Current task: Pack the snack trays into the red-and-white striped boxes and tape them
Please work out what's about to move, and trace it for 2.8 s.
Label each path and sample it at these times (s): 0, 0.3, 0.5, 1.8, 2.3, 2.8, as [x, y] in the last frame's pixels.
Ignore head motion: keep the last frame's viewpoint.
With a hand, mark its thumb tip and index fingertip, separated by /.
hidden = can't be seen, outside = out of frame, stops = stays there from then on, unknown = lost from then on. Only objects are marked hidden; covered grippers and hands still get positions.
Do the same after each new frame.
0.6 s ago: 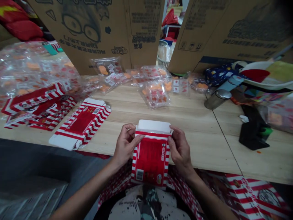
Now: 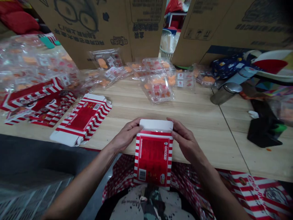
red-and-white striped box: [154, 155] [151, 158] [152, 158] [162, 153] [171, 136] [179, 120]
black tape dispenser: [265, 132] [265, 132] [265, 132] [265, 132] [273, 124] [280, 124]
left hand: [145, 127]/[147, 120] [140, 130]/[146, 131] [148, 132]/[147, 126] [161, 129]/[169, 129] unknown
right hand: [171, 131]/[169, 120] [170, 136]/[163, 135] [166, 133]/[163, 135] [203, 136]/[195, 124] [282, 126]/[274, 129] [269, 132]/[263, 135]

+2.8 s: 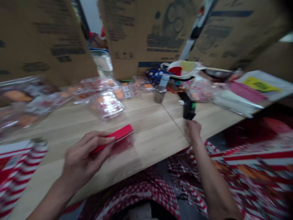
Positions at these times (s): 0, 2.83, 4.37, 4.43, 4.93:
red-and-white striped box: [115, 141] outside stops
red-and-white striped box: [16, 171] outside [90, 156] [97, 145] [95, 145]
left hand: [110, 146]/[114, 144] outside [83, 151]/[93, 146] [90, 153]/[94, 145] [83, 155]/[92, 154]
right hand: [187, 116]/[186, 119] [94, 177]/[90, 175] [114, 115]/[111, 124] [115, 115]/[112, 123] [117, 111]/[109, 117]

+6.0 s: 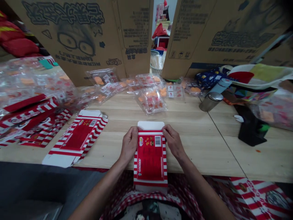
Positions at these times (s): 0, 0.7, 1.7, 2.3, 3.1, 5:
red-and-white striped box: [151, 156] [152, 157] [151, 163] [152, 164] [150, 167] hidden
left hand: [139, 128]/[141, 132] [145, 129]/[146, 124] [146, 136]/[150, 135] [148, 143]/[151, 135] [144, 150]/[148, 144] unknown
right hand: [162, 129]/[163, 133] [163, 130]/[158, 126] [163, 142]/[150, 135] [159, 144]/[151, 142] [163, 151]/[151, 142] [252, 128]/[250, 130]

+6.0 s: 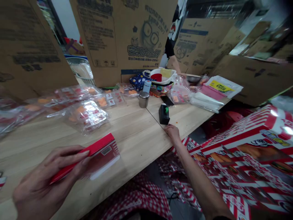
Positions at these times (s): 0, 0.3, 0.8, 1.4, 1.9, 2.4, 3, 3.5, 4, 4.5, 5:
red-and-white striped box: [94, 159] [93, 162] [84, 168] [66, 170] [66, 173] [66, 183] [79, 208] [77, 217] outside outside outside
clear wrapped snack tray: [87, 116] [87, 116] [87, 116] [87, 116] [84, 119] [106, 103] [106, 132] [111, 135] [91, 156] [53, 189] [52, 181]
left hand: [83, 160]/[88, 154] [83, 171]/[88, 166] [72, 181]/[85, 169] [55, 164]/[55, 156] [50, 170]/[46, 165] [68, 146]/[71, 146] [60, 169]/[71, 170] [64, 186]/[66, 166] [58, 202]/[54, 193] [21, 200]/[44, 182] [27, 203]/[40, 190]
right hand: [166, 122]/[166, 125] [134, 147]/[129, 137] [85, 167]/[89, 141] [82, 168]/[103, 132] [101, 134]/[84, 124] [111, 107]/[106, 103] [103, 124]/[94, 112] [107, 122]/[100, 124] [89, 141]/[81, 150] [71, 176]/[64, 185] unknown

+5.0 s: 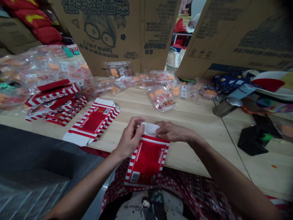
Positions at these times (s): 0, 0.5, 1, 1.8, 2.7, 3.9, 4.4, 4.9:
red-and-white striped box: [147, 159] [144, 159] [156, 112] [158, 115] [157, 118] [157, 119] [172, 123] [188, 127]
clear wrapped snack tray: [152, 124] [156, 118] [161, 112] [161, 107] hidden hidden hidden hidden
left hand: [145, 127]/[145, 124] [142, 146]/[139, 140] [145, 123]/[144, 120] [148, 115]/[146, 108] [155, 113]/[153, 107] [151, 113]/[153, 112] unknown

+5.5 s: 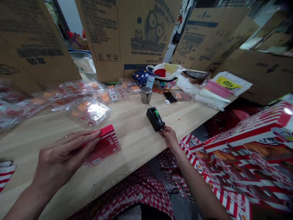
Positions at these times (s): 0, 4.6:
left hand: [92, 144]/[99, 135] outside

